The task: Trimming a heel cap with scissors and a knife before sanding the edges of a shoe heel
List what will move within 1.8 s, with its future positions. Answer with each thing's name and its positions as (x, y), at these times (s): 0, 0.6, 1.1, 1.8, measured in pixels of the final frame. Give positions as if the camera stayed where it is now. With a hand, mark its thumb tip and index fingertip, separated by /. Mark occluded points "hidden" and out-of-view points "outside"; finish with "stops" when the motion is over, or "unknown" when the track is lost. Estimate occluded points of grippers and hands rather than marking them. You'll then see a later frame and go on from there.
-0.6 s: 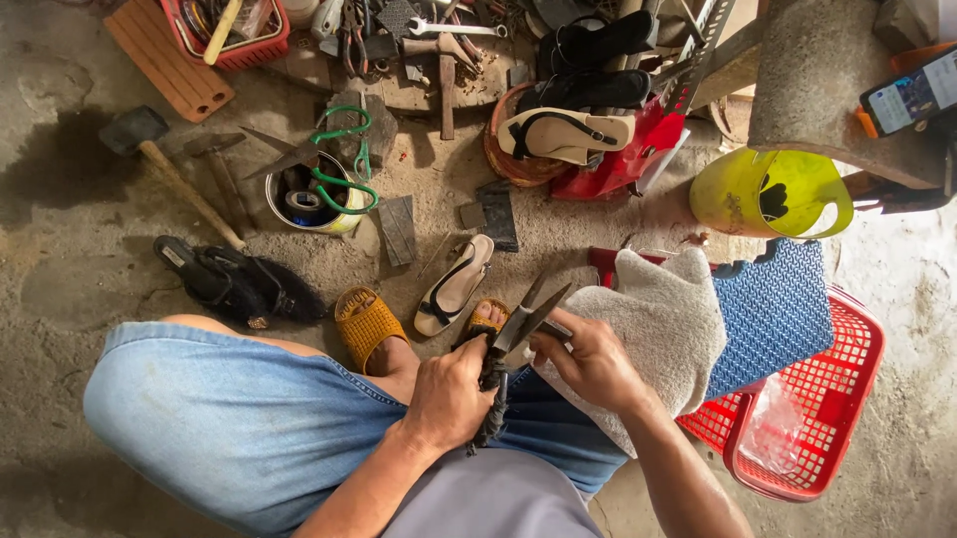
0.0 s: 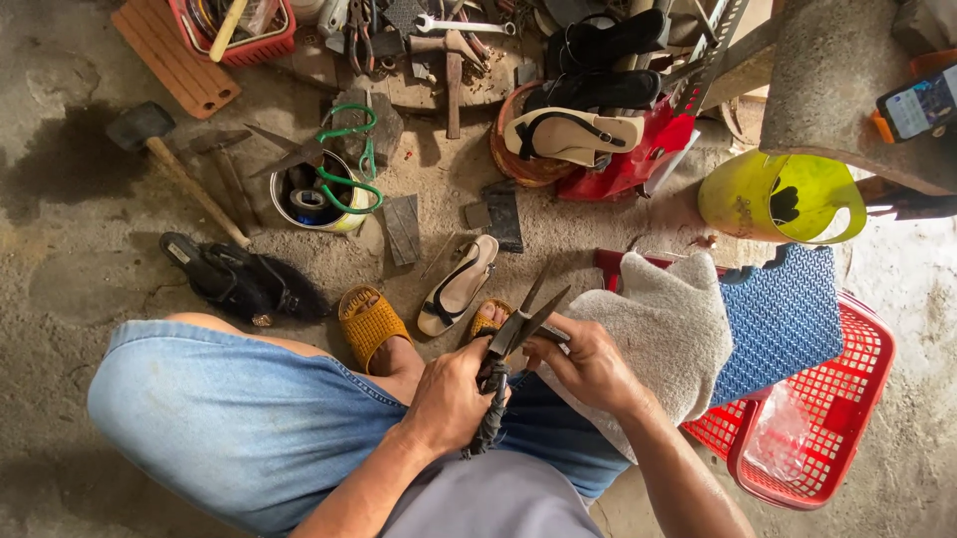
large scissors with black wrapped handles: (504, 347) (498, 327) (506, 318) (451, 233)
dark rubber heel cap piece: (540, 333) (537, 301) (543, 288) (574, 250)
left hand: (500, 384)/(496, 360) (505, 360)/(498, 302) (504, 349)/(496, 296) (449, 264)/(434, 248)
right hand: (527, 340)/(517, 337) (523, 309)/(513, 290) (530, 297)/(521, 305) (611, 243)/(545, 262)

